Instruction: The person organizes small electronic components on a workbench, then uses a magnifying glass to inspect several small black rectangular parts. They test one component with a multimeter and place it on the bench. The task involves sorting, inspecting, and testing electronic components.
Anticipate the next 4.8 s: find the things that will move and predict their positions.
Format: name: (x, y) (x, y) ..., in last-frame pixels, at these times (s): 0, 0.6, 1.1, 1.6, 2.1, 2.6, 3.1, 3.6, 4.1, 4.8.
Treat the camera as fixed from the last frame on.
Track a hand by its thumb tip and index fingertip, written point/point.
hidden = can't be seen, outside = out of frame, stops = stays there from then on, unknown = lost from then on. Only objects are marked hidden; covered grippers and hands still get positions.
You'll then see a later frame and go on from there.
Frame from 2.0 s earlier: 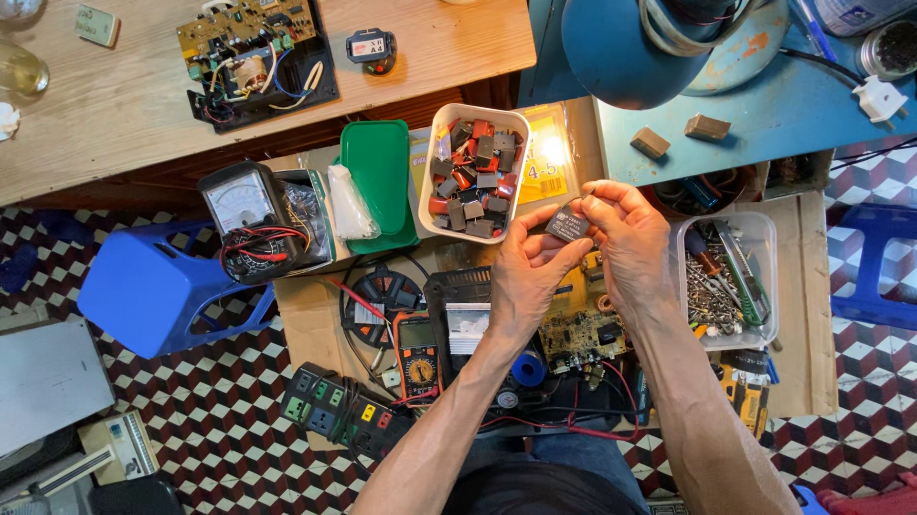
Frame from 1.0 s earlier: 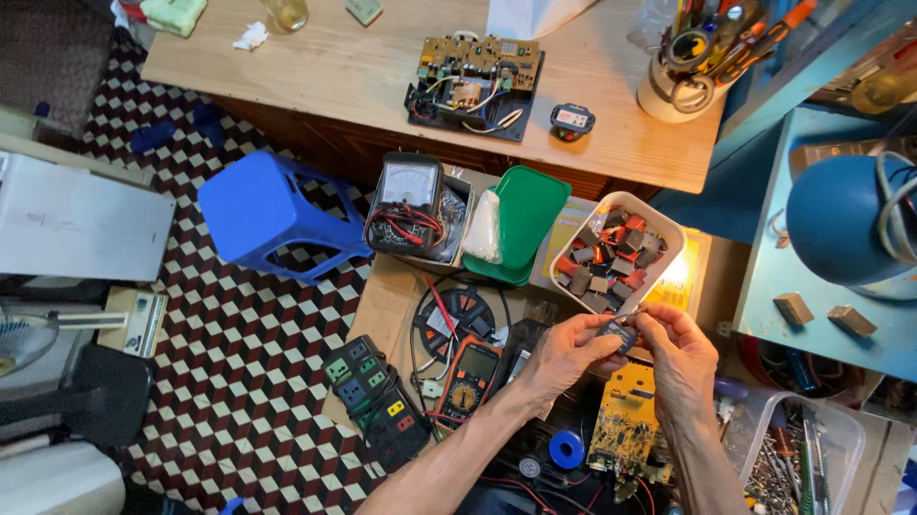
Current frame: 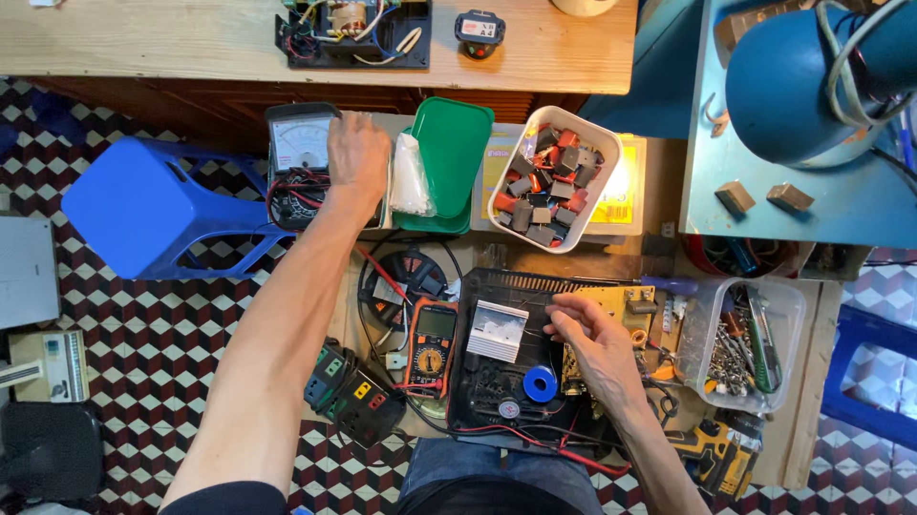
small black rectangular capacitor: (521, 166) (521, 166) (521, 166) (522, 179) (609, 215) (710, 183) (710, 183) (709, 181) stops
left hand: (374, 146)/(373, 136) (366, 166)/(367, 164) (508, 200)/(498, 197) (517, 203)/(500, 199) (580, 213)/(579, 231) (665, 198)/(670, 172) stops
right hand: (560, 317)/(554, 301) (546, 302)/(541, 291) (544, 297)/(538, 286) (550, 294)/(544, 283) (589, 237)/(602, 204) (684, 200)/(689, 175) (685, 200)/(692, 167) stops

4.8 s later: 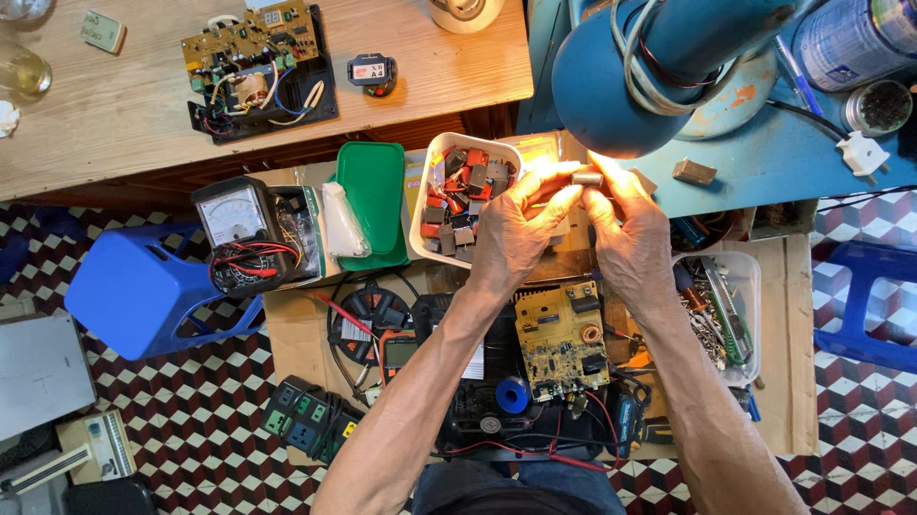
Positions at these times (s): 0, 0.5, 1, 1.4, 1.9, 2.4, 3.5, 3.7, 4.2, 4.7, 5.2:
small black rectangular capacitor: (586, 177) (557, 224) (520, 281) (499, 246) (484, 231) hidden hidden hidden hidden hidden hidden
small black rectangular capacitor: hidden hidden (439, 215) (439, 215) (438, 216) (446, 231) (553, 170) (558, 166) (561, 165) (553, 158) (541, 157)
left hand: (573, 195)/(573, 167) (545, 239)/(545, 223) (436, 234)/(425, 201) (440, 231)/(427, 208) (438, 230)/(423, 210) (455, 243)/(438, 225) (555, 187)/(555, 151) (560, 182)/(565, 146) (566, 182)/(570, 145) (567, 172)/(565, 141) (543, 158)/(545, 142)
right hand: (588, 193)/(591, 155) (562, 239)/(563, 203) (523, 287)/(524, 271) (505, 255)/(506, 242) (498, 234)/(493, 212) (525, 319)/(514, 310) (580, 175)/(572, 158) (581, 173)/(577, 157) (583, 170)/(577, 158) (621, 169)/(607, 162) outside

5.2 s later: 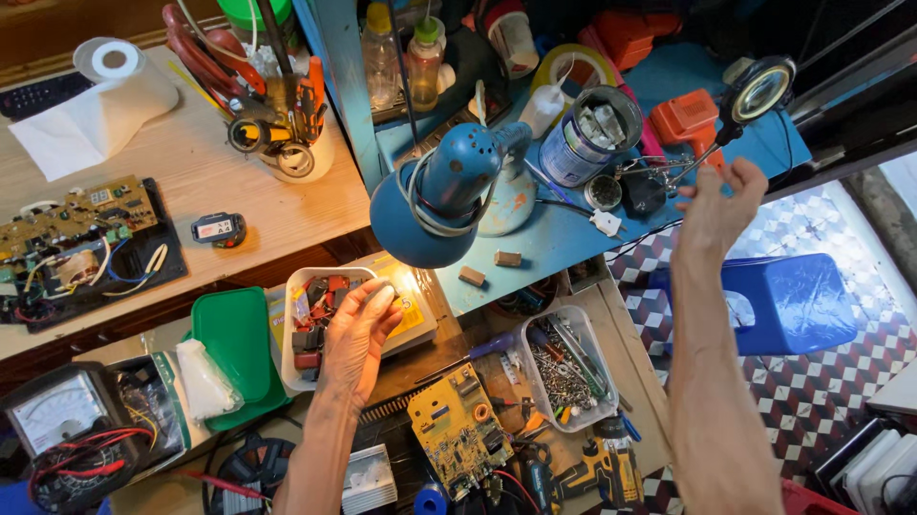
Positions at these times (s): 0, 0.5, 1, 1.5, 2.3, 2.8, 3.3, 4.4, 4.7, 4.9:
small black rectangular capacitor: (384, 292) (395, 293) (407, 306) (423, 314) (428, 312) (432, 308) stops
black magnifying glass with stand: (758, 93) (747, 157) (508, 307) (401, 325) (398, 329) (396, 333) stops
left hand: (385, 293)/(385, 280) (389, 297)/(391, 284) (407, 318)/(403, 292) (414, 322)/(405, 298) (416, 319)/(413, 301) (417, 319)/(415, 303) (425, 327)/(416, 309) stops
right hand: (708, 168)/(727, 161) (724, 182)/(714, 178) (538, 362)/(530, 343) (443, 382)/(432, 367) (446, 385)/(437, 377) (447, 388)/(437, 379) stops

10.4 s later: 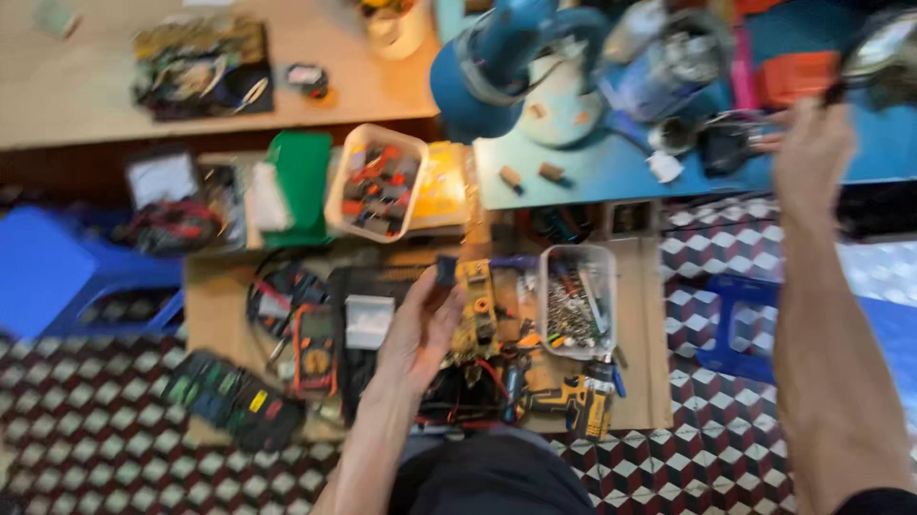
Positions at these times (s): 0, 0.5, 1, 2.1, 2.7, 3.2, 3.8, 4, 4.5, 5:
small black rectangular capacitor: (446, 270) (437, 284) (445, 292) (345, 383) hidden hidden hidden hidden hidden hidden
red and black test probes with leads: (457, 429) (457, 429) (457, 429) (457, 429) (457, 429) (457, 429) (457, 429) (457, 429) (457, 429) (432, 430)
left hand: (423, 277)/(439, 273) (420, 296)/(429, 280) (440, 305)/(443, 286) (338, 391)/(360, 378) (304, 349)/(309, 347) (326, 349)/(319, 351) (326, 350)/(323, 353) (324, 350)/(324, 353) (310, 389)/(309, 369) (308, 381)/(321, 391)

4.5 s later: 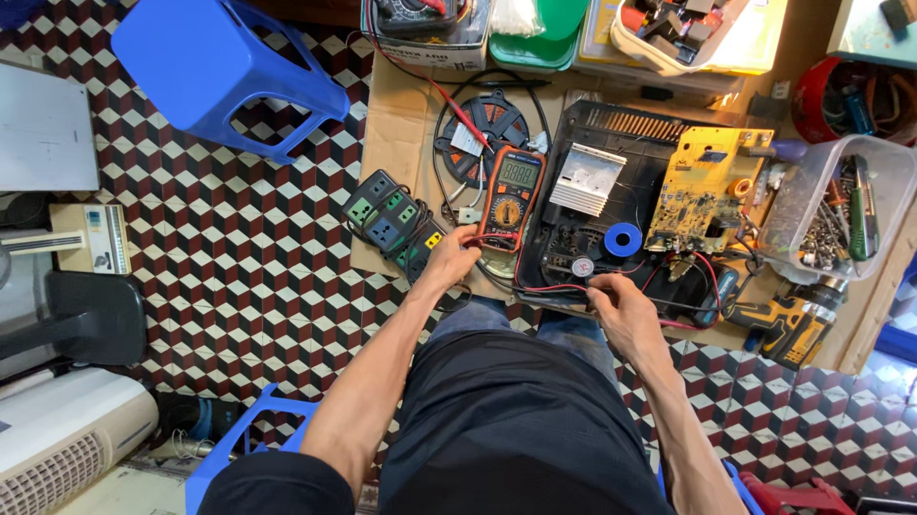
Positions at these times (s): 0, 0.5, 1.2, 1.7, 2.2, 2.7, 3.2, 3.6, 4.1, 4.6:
small black rectangular capacitor: hidden hidden hidden hidden hidden (485, 227) (831, 76) (847, 54) (827, 57) (833, 62)
red and black test probes with leads: (673, 318) (651, 310) (713, 321) (762, 337) outside outside outside outside outside outside
left hand: (478, 242)/(476, 223) (488, 232)/(495, 247) (488, 236)/(497, 239) (461, 233)/(473, 231) (462, 220)/(475, 221) (496, 191)/(502, 187) (850, 50)/(833, 42) (849, 27)/(840, 25) (818, 42)/(821, 30) (828, 47)/(830, 35)
right hand: (592, 292)/(593, 286) (528, 288)/(534, 272) (580, 255)/(559, 253) outside/(888, 319) outside outside outside/(916, 92) outside/(910, 71) (870, 79)/(834, 76) (874, 82)/(833, 90)

